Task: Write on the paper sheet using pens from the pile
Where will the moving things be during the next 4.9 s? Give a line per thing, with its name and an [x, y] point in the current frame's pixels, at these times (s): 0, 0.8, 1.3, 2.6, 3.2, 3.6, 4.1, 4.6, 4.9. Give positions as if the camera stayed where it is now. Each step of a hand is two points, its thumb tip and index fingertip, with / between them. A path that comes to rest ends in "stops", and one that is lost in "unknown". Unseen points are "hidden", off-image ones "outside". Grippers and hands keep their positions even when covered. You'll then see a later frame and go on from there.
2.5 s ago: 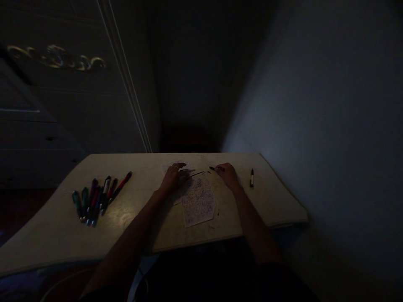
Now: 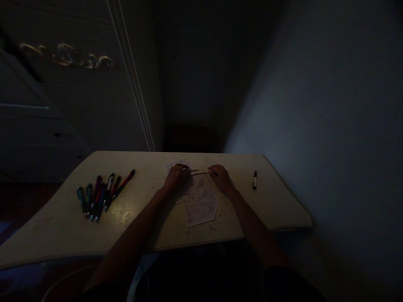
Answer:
white pen barrel: [191, 170] hidden hidden [188, 170] [189, 170] [190, 170] [191, 170] [188, 164] [185, 161]
thin ink refill: [200, 174] [201, 172] [209, 166] [205, 167] [202, 169] [202, 169] [204, 168] [206, 164] [207, 163]
left hand: [189, 175]/[191, 173] [192, 172]/[193, 172] [194, 174]/[195, 170] [193, 169]/[193, 168] [192, 170]/[194, 171] [194, 171]/[194, 169] [188, 171]/[189, 165] [186, 165]/[187, 164] [184, 162]/[184, 162]
right hand: [209, 171]/[207, 169] [205, 173]/[203, 170] [215, 166]/[213, 166] [211, 167]/[209, 167] [210, 169]/[207, 169] [209, 168]/[208, 170] [209, 168]/[208, 168] [213, 166]/[212, 166] [214, 165]/[214, 165]

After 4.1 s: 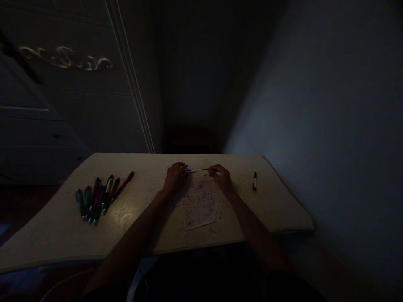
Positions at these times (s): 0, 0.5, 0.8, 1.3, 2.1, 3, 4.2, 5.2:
white pen barrel: [190, 172] [188, 166] [185, 163] [188, 167] [192, 170] hidden [194, 170] hidden
left hand: [188, 173]/[189, 166] [186, 166]/[186, 165] [184, 164]/[184, 164] [185, 167]/[186, 165] [190, 171]/[191, 169] [195, 178]/[200, 176] [193, 172]/[196, 169] [191, 174]/[195, 174]
right hand: [209, 170]/[208, 170] [212, 167]/[211, 168] [214, 166]/[213, 167] [216, 166]/[214, 166] [212, 169]/[209, 170] [200, 174]/[199, 177] [205, 176]/[204, 177] [207, 173]/[204, 172]

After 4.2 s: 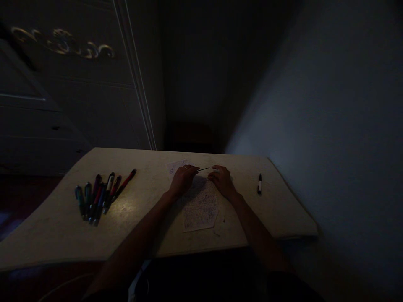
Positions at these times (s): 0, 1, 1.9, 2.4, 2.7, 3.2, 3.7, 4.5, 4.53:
thin ink refill: [203, 169] [204, 173] [204, 174] [204, 177] [204, 177] [204, 176] [203, 169] [203, 173] [204, 173]
right hand: [209, 177]/[208, 177] [211, 174]/[209, 172] [210, 175]/[207, 171] [206, 179]/[204, 173] [206, 178]/[204, 174] [206, 178]/[206, 171] [217, 174]/[217, 172] stops

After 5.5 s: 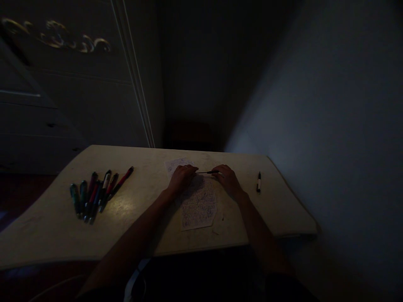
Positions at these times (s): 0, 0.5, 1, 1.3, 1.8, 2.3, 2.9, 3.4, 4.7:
left hand: [195, 173]/[199, 170] [199, 177]/[203, 174] [199, 177]/[203, 174] [200, 177]/[205, 173] [199, 172]/[199, 162] [195, 164]/[194, 165] [196, 165]/[194, 165] [196, 165]/[194, 167] [197, 168]/[196, 163]
right hand: [212, 173]/[210, 172] [205, 178]/[204, 176] [205, 177]/[201, 176] [205, 176]/[201, 176] [208, 172]/[204, 173] [210, 170]/[208, 170] stops

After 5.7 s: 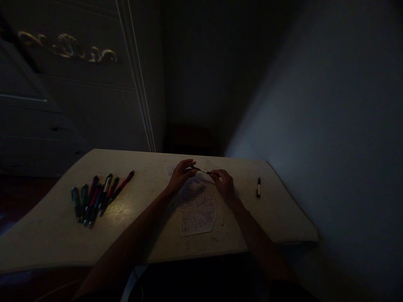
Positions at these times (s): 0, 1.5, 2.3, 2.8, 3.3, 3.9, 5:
left hand: [196, 170]/[194, 162] [196, 171]/[194, 166] [195, 169]/[194, 170] [197, 170]/[194, 163] stops

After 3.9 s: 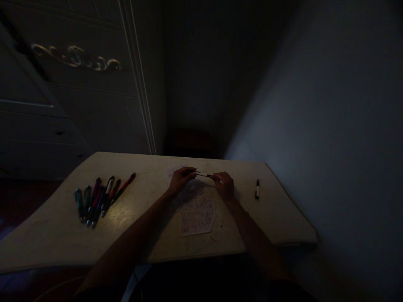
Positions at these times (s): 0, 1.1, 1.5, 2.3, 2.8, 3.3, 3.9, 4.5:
white pen barrel: [201, 174] [201, 174] [194, 169] stops
black pen grip section: [210, 175] [208, 176] [204, 171] stops
small pen tip cone: hidden hidden [222, 183] [222, 180] [219, 176] [214, 173] [212, 176] [209, 175]
left hand: [197, 173]/[196, 170] [196, 172]/[194, 168] [191, 169]/[188, 165] [188, 166]/[187, 167] stops
right hand: [211, 175]/[209, 178] [212, 173]/[210, 181] [230, 167]/[228, 169] [220, 183]/[218, 183] [218, 177]/[217, 178] [217, 172]/[216, 173] [211, 176]/[213, 174] [209, 178]/[209, 176]

